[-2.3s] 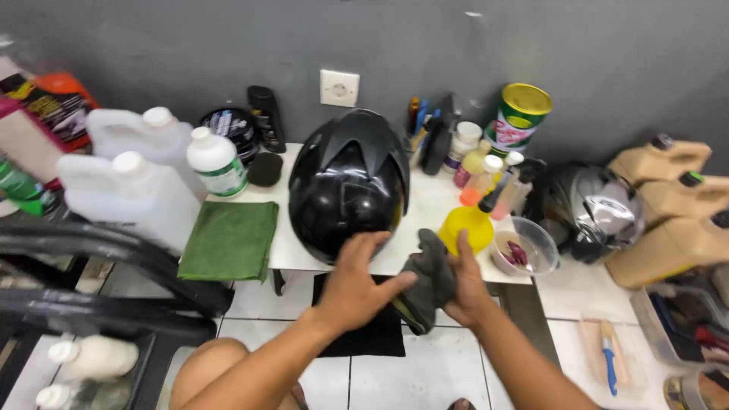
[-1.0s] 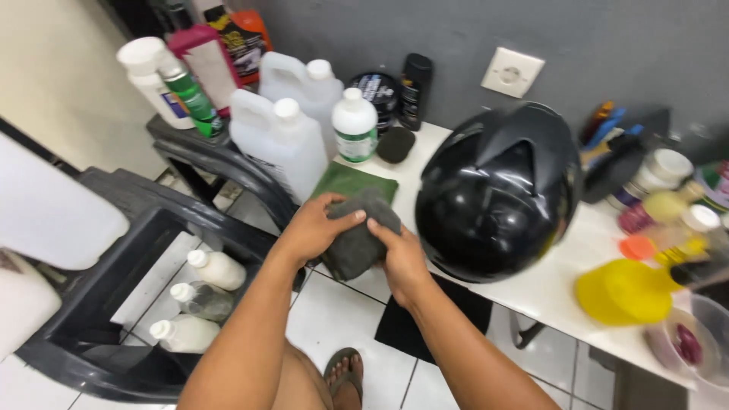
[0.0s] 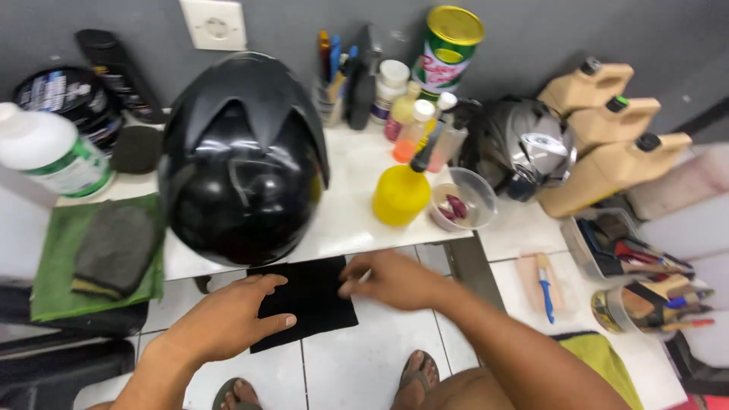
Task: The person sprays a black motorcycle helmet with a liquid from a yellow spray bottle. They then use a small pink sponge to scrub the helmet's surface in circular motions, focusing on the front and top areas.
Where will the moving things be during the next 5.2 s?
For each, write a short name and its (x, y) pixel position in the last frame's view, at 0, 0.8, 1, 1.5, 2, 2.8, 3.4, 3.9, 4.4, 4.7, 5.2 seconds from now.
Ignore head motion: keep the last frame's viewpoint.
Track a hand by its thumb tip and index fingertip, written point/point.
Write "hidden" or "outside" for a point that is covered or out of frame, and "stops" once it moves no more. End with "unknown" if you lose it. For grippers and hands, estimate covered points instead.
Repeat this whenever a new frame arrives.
black motorcycle helmet: (243, 162) (224, 170) (240, 171) (252, 167) stops
yellow spray bottle: (402, 191) (379, 192) (377, 204) (402, 352) (429, 331) (390, 389) (425, 362) (385, 388) (340, 351) (364, 364) (385, 218)
left hand: (289, 317)/(282, 282) (223, 221)/(116, 175) (263, 229)/(142, 189) (128, 225)/(147, 211) (128, 234)/(142, 219) (115, 235)/(137, 216) (128, 240)/(147, 223) (129, 241)/(146, 222) (122, 223)/(161, 212) (107, 226)/(147, 216) (146, 205)/(153, 203)
right hand: (343, 290)/(343, 283) (379, 158)/(401, 123) (377, 163)/(386, 129) (356, 300)/(346, 293) (396, 272)/(384, 264) (324, 352)/(317, 330) (381, 308)/(371, 301) (316, 344)/(315, 338) (265, 308)/(262, 289) (293, 330)/(289, 311) (393, 173)/(395, 146)

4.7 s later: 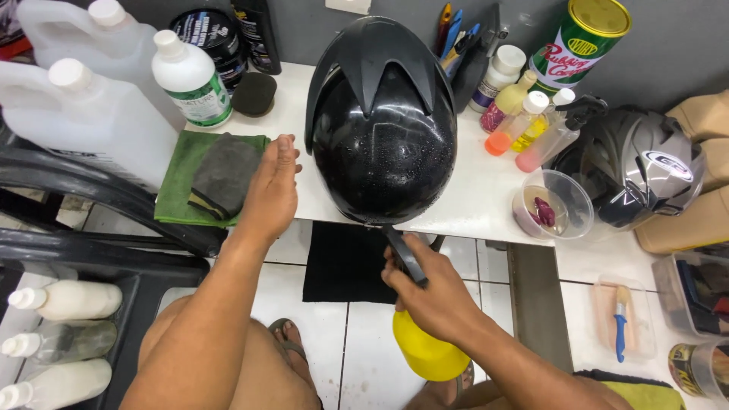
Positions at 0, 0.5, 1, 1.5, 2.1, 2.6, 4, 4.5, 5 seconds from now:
yellow spray bottle: (431, 334) (486, 209) (480, 172) (486, 171) stops
small pink sponge: (544, 211) (544, 211) (544, 211) (545, 210) (561, 201) (568, 195) (574, 190) (542, 209) (533, 214)
left hand: (280, 133)/(292, 140) (307, 126)/(301, 130) (304, 121)/(294, 123) (300, 120)/(292, 115) (297, 118)/(293, 112) (293, 111)/(286, 114) (294, 116)/(289, 117) (284, 123)/(279, 116) (290, 124)/(286, 120)
right hand: (388, 275)/(384, 259) (517, 164)/(529, 137) (493, 127)/(524, 105) (542, 211)/(558, 217) (576, 190)/(556, 192) (562, 198)/(564, 188) (561, 196)/(573, 178) (544, 206)/(546, 198) (537, 207)/(535, 207)

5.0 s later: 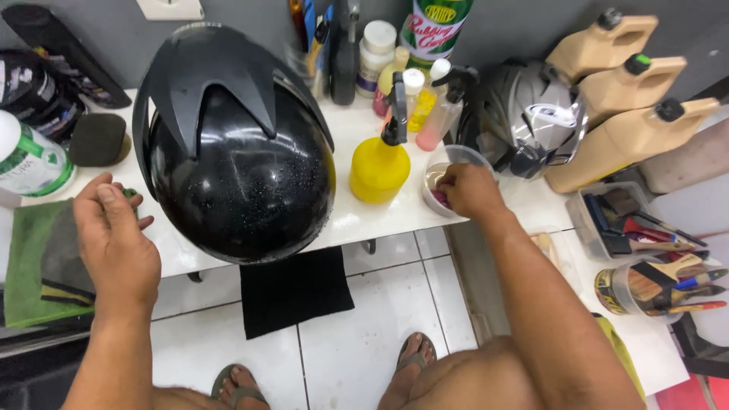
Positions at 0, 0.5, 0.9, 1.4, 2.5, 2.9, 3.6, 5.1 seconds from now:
left hand: (106, 190)/(113, 178) (89, 197)/(98, 182) (88, 192)/(97, 173) (99, 193)/(107, 175) (104, 190)/(118, 174) (100, 193)/(115, 176) (110, 187)/(121, 175) (94, 193)/(117, 178)
right hand: (443, 187)/(443, 187) (445, 191)/(438, 181) (437, 196)/(437, 191) (440, 189)/(438, 189) (444, 182)/(445, 194) (454, 185)/(441, 185) (449, 188)/(434, 186) (438, 177)/(439, 172)

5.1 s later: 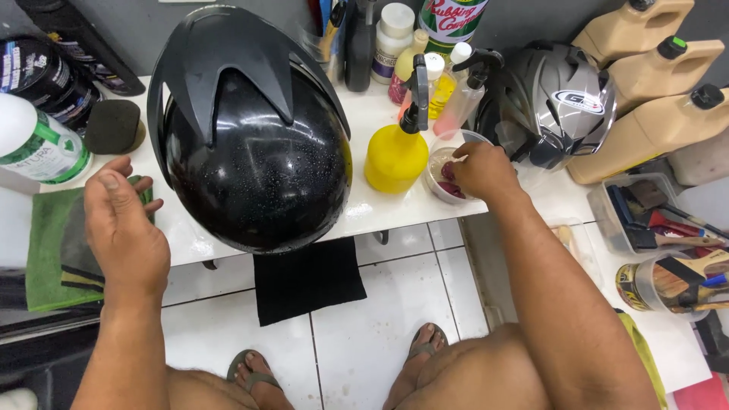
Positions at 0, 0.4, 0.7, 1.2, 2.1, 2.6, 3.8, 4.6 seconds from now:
small pink sponge: (449, 172) (450, 174) (451, 166) (485, 139) (284, 184) (314, 140) (238, 100) (222, 111)
left hand: (106, 178)/(128, 162) (116, 174)/(136, 159) (115, 177)/(136, 161) (136, 170)/(126, 162) (215, 178)/(159, 146) (213, 177)/(160, 143) (212, 178)/(162, 140) (189, 179)/(163, 145)
right hand: (453, 165)/(455, 160) (449, 167)/(452, 171) (453, 163)/(455, 162) (498, 138)/(486, 135) (287, 188)/(287, 181) (327, 137)/(325, 134) (240, 92)/(244, 90) (224, 103)/(234, 103)

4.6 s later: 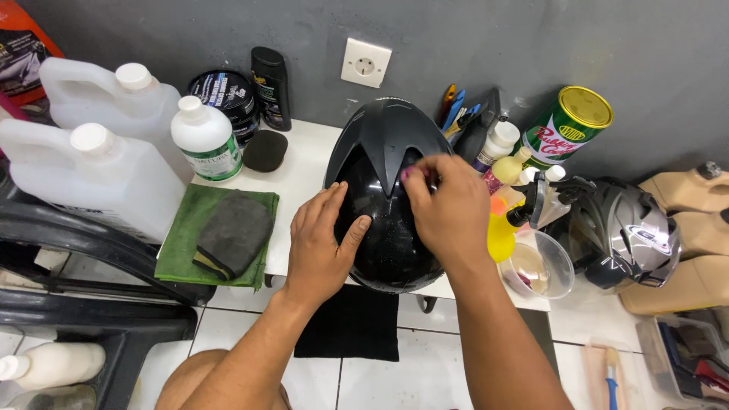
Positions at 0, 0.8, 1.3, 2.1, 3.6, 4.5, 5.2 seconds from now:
small pink sponge: (407, 175) (393, 198) (414, 210) (422, 234) (439, 208) (423, 264) (424, 222)
left hand: (368, 216)/(345, 184) (368, 217)/(349, 182) (368, 216)/(347, 182) (400, 224)/(346, 183) (395, 224)/(329, 168) (397, 220)/(332, 167) (394, 218)/(331, 167)
right hand: (412, 171)/(417, 173) (396, 188)/(395, 185) (418, 210)/(415, 206) (428, 233)/(431, 234) (446, 204)/(445, 200) (431, 262)/(429, 267) (432, 213)/(426, 224)

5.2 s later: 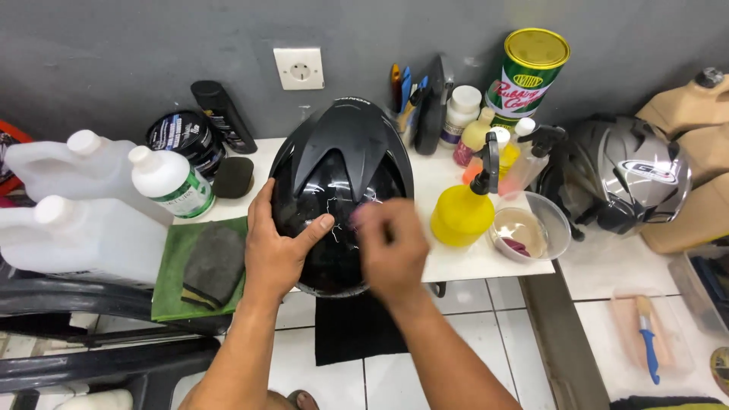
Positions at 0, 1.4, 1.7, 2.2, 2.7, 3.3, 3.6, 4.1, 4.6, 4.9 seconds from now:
black motorcycle helmet: (342, 197) (341, 196) (340, 191) (351, 172) (350, 179) (320, 205) (320, 205) (319, 201) stops
small pink sponge: (361, 215) (407, 247) (405, 250) (399, 235) (419, 226) (333, 220) (325, 222) (379, 212) (421, 225) (422, 222)
left hand: (333, 219)/(270, 182) (322, 207)/(270, 186) (319, 206)/(267, 185) (334, 215)/(303, 195) (300, 168)/(288, 186) (310, 226)/(297, 236) (309, 228)/(296, 233) (313, 222)/(300, 232) (313, 224)/(301, 234) (308, 220)/(295, 235)
right hand: (367, 205)/(364, 217) (417, 243)/(409, 246) (415, 249)/(408, 254) (409, 230)/(407, 237) (430, 218)/(424, 220) (328, 216)/(335, 227) (324, 217)/(329, 228) (387, 211)/(386, 218) (426, 226)/(429, 226) (416, 224)/(426, 219)

